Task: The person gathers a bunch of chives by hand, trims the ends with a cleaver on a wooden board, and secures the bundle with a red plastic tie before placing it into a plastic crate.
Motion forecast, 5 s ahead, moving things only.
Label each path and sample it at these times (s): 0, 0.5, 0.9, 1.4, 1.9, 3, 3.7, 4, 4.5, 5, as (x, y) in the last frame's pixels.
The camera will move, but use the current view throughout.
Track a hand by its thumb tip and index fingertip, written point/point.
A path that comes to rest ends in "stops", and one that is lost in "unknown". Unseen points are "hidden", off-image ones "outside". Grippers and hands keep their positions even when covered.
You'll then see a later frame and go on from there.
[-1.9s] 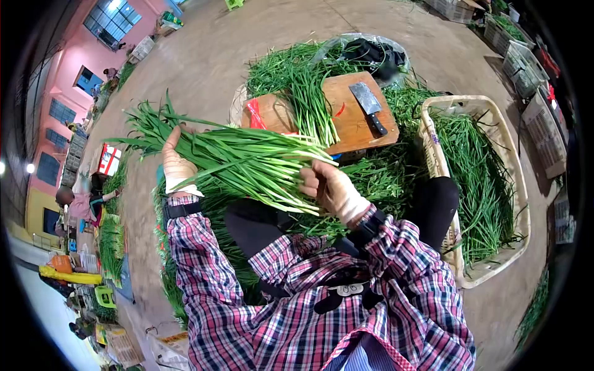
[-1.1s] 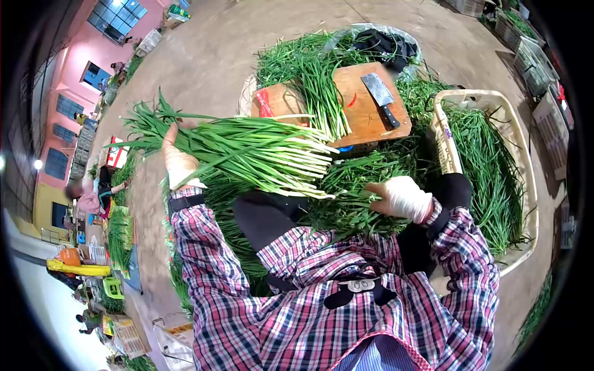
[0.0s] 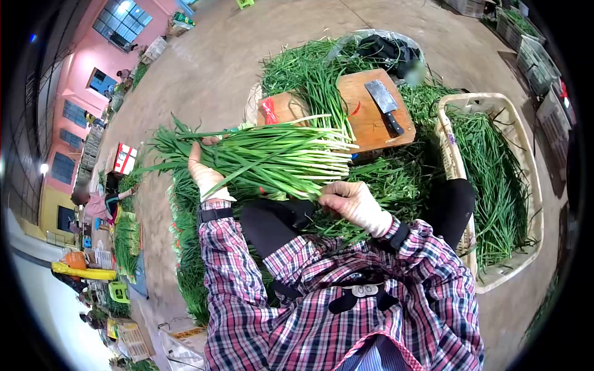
bunch of green chives: (255, 158) (254, 158) (257, 160) (262, 163) (246, 160) (251, 171) (249, 159) (251, 149) (271, 129) (281, 124)
left hand: (195, 142)/(205, 142) (188, 147)/(197, 147) (195, 144)/(205, 146) (201, 146)/(213, 148) (192, 150)/(201, 151) (193, 146)/(201, 138) (179, 154)/(189, 156) (203, 127)/(211, 131) (254, 104)/(266, 102) (246, 99)/(258, 105)
right hand: (322, 201)/(319, 198) (381, 217)/(378, 207) (309, 198)/(307, 192) (315, 209)/(315, 212) (392, 238)/(392, 231) (373, 210)/(375, 203) (349, 263)/(341, 241) (331, 187)/(328, 122) (327, 189)/(337, 119) (306, 182)/(309, 127)

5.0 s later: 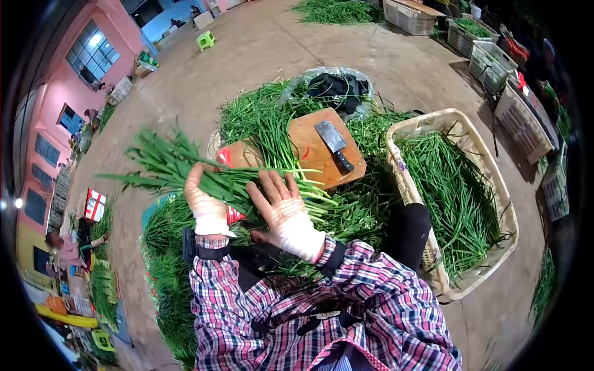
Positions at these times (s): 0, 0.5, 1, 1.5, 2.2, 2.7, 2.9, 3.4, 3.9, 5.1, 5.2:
bunch of green chives: (227, 184) (240, 197) (268, 138) (299, 144) (305, 151) (269, 164) (267, 166) (266, 168) (263, 174) (263, 166) (262, 166)
black-handled cleaver: (333, 142) (333, 142) (333, 142) (333, 142) (333, 142) (333, 142) (333, 142) (352, 127) (335, 141) (336, 132) (333, 135)
left hand: (196, 163)/(206, 168) (205, 191)/(216, 186) (232, 197)/(251, 197) (309, 145)/(299, 123) (314, 161)/(303, 134) (313, 161)/(306, 137) (312, 164)/(307, 140) (313, 164)/(306, 140) (308, 167)/(302, 152) (308, 159)/(307, 153) (309, 160)/(308, 155)
right hand: (256, 232)/(251, 185) (249, 202)/(233, 175) (247, 148)/(234, 137) (254, 164)/(249, 162) (255, 176)/(249, 173) (296, 191)/(294, 189) (334, 158)/(337, 141) (355, 143)/(360, 136) (341, 167)/(342, 153) (345, 150)/(346, 138) (343, 151)/(343, 138)

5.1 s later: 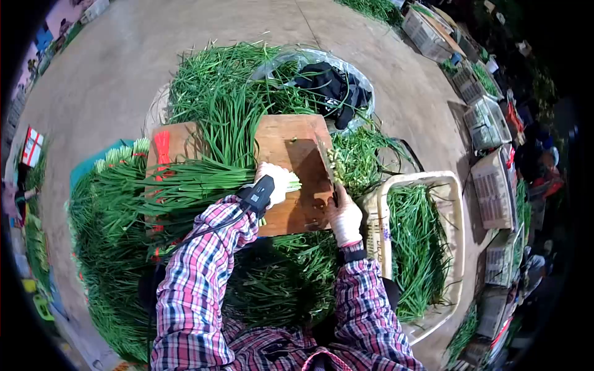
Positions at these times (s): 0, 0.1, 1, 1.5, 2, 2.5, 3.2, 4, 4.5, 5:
bunch of green chives: (213, 182) (212, 182) (229, 197) (84, 341) (109, 313) (128, 337) (162, 367) (148, 306) (147, 288) (147, 358)
black-handled cleaver: (327, 167) (321, 168) (319, 177) stops
red plastic tie: hidden hidden hidden (54, 253) (79, 232) (102, 282) (166, 333) (311, 166) (292, 208) (292, 208)
left hand: (278, 189)/(278, 179) (278, 191)/(278, 180) (229, 208)/(242, 166) unknown
right hand: (332, 198)/(338, 184) (329, 198)/(334, 182) (244, 207)/(243, 192) unknown

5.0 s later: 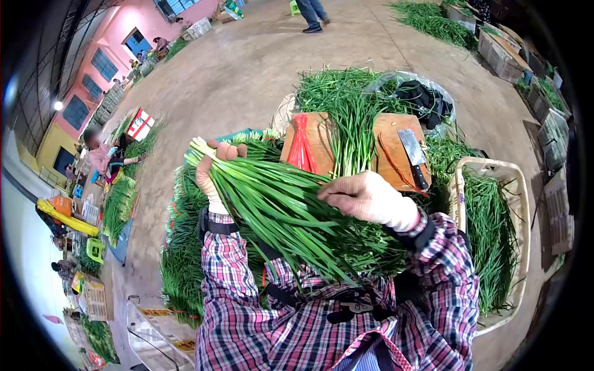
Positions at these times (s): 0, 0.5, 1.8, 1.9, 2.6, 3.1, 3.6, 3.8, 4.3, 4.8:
bunch of green chives: (269, 202) (272, 219) (278, 204) (279, 204) (280, 206) (289, 188) (296, 187) (293, 186) (294, 191) (311, 202)
left hand: (205, 156)/(212, 143) (214, 166)/(227, 148) (206, 169)/(212, 157) (207, 169)/(212, 158) (218, 172)/(224, 167) (210, 184)/(218, 178) (208, 183)/(219, 179) (208, 182)/(219, 178) (212, 183)/(223, 177) (224, 176)/(238, 173)
right hand: (333, 201)/(325, 196) (294, 199)/(295, 191) (305, 237)/(311, 227) (303, 232)/(310, 222) (305, 218)/(305, 210) (436, 222)/(430, 223) (413, 234)/(408, 225) (390, 218)/(390, 208) (354, 227)/(356, 221) (363, 252)/(356, 255)

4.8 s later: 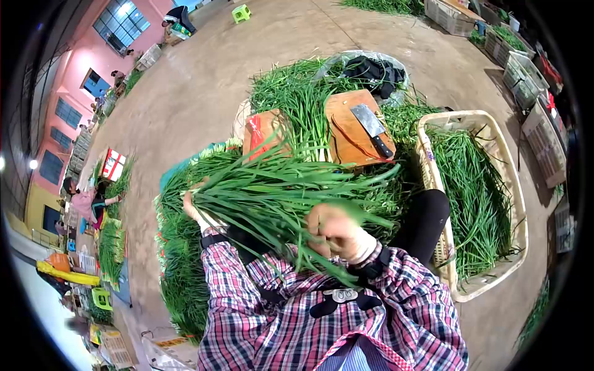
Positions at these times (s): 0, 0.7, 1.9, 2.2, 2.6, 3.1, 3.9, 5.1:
bunch of green chives: (274, 197) (265, 200) (255, 210) (230, 204) (212, 200) (203, 191) (273, 144) (361, 116)
left hand: (187, 192)/(198, 185) (182, 186)/(190, 182) (177, 205)/(186, 197) (159, 215)/(167, 210) (157, 234)/(160, 226) (161, 236)/(164, 229) (189, 130)/(204, 127) (322, 188)/(331, 163)
right hand: (317, 231)/(312, 235) (408, 266)/(404, 254) (303, 254)/(307, 249) (387, 216)/(390, 217) (406, 57)/(397, 63) (300, 160)/(290, 149) (275, 231)/(257, 201) (350, 125)/(344, 126)

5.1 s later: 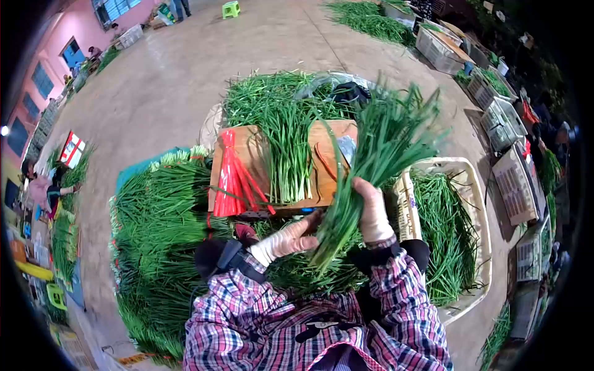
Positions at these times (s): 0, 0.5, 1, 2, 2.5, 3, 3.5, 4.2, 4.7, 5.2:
bunch of green chives: (369, 172) (294, 175) (296, 184) (298, 180) (294, 181) (295, 183) (292, 180) (279, 225) (273, 240) (282, 246)
left hand: (314, 243)/(320, 210) (302, 228)/(313, 228) (296, 229)/(308, 227) (300, 231)/(311, 228) (297, 230)/(305, 231) (293, 239)/(300, 241) (289, 239)/(294, 242) (255, 309)/(262, 295) (251, 308)/(252, 292) (249, 317)/(252, 293)
right hand: (357, 180)/(348, 177) (306, 188)/(317, 181) (313, 228)/(318, 220) (320, 226)/(323, 223) (307, 230)/(311, 229) (297, 247)/(299, 240) (336, 276)/(335, 266) (367, 231)/(368, 218) (366, 274)/(362, 276) (388, 244)/(392, 223)

